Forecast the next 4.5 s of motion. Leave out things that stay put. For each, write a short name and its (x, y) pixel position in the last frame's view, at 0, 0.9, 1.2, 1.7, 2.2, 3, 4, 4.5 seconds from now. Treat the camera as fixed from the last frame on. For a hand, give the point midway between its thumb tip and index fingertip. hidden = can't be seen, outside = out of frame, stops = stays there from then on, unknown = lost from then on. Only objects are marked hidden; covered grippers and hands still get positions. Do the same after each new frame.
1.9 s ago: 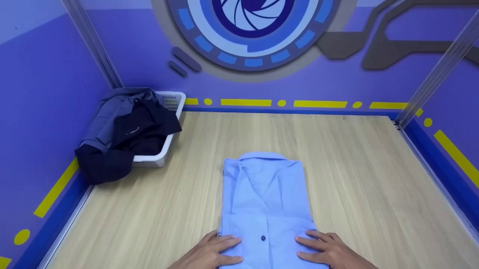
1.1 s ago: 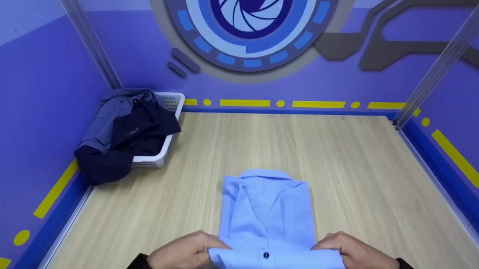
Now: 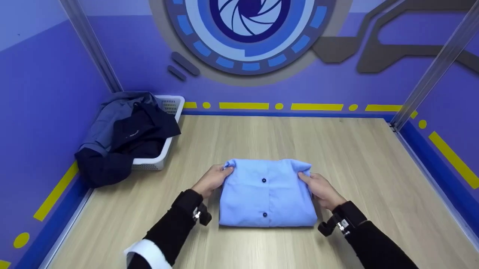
light blue collared shirt: (266, 194) (267, 192) (266, 191) (267, 191) (265, 191) (263, 192) (252, 208) (259, 201)
left hand: (237, 173) (235, 164) (232, 164) (230, 164) (227, 167) (231, 203) (286, 244) (309, 243)
right hand: (299, 180) (304, 173) (303, 177) (305, 172) (299, 173) (299, 212) (290, 215) (303, 201)

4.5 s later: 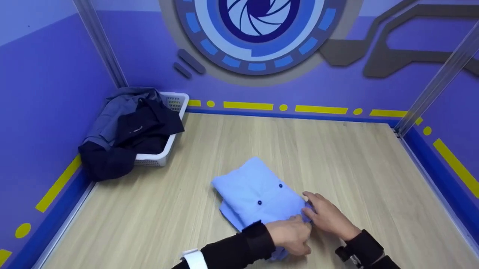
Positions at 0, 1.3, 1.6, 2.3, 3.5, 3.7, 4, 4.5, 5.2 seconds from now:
light blue collared shirt: (260, 202) (270, 202) (272, 204) (273, 207) (272, 213) (271, 211) (268, 193) (268, 147) (265, 193)
left hand: (309, 246) (237, 217) (239, 217) (246, 211) (243, 193) (242, 186) (239, 169) (237, 145) (226, 207)
right hand: (305, 203) (297, 233) (306, 225) (307, 215) (305, 200) (304, 197) (302, 178) (304, 149) (305, 216)

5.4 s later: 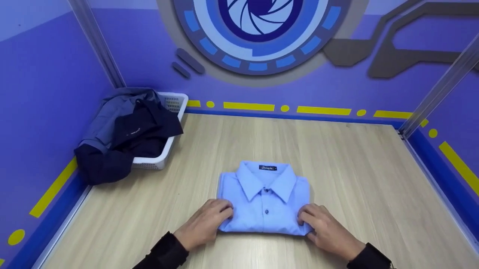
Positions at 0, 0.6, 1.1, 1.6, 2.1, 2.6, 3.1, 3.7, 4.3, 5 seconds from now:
light blue collared shirt: (265, 202) (265, 208) (266, 207) (266, 207) (266, 209) (272, 210) (290, 209) (307, 208) (320, 198) (338, 180)
left hand: (226, 220) (231, 238) (219, 213) (226, 198) (228, 200) (237, 204) (254, 205) (266, 214) (253, 223) (252, 222)
right hand: (308, 230) (308, 245) (315, 224) (303, 208) (298, 210) (311, 208) (284, 231) (297, 228) (311, 216) (330, 197)

